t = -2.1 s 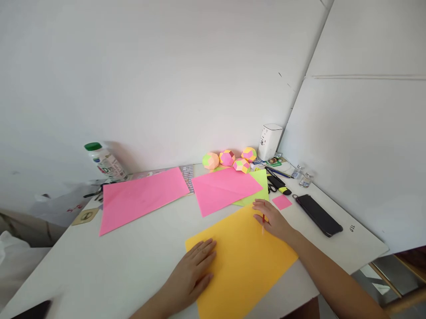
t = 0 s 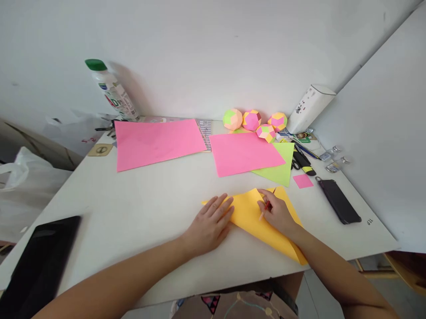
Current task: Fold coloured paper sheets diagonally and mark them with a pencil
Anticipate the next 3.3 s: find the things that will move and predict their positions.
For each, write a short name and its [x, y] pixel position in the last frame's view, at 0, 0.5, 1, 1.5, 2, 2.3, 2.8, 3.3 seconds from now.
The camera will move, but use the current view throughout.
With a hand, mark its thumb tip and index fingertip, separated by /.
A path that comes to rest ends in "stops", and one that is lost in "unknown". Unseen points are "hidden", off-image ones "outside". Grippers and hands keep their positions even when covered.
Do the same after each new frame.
yellow paper sheet: [254, 220] [255, 217] [251, 212] stops
left hand: [227, 225]/[236, 209] [230, 236]/[235, 212] stops

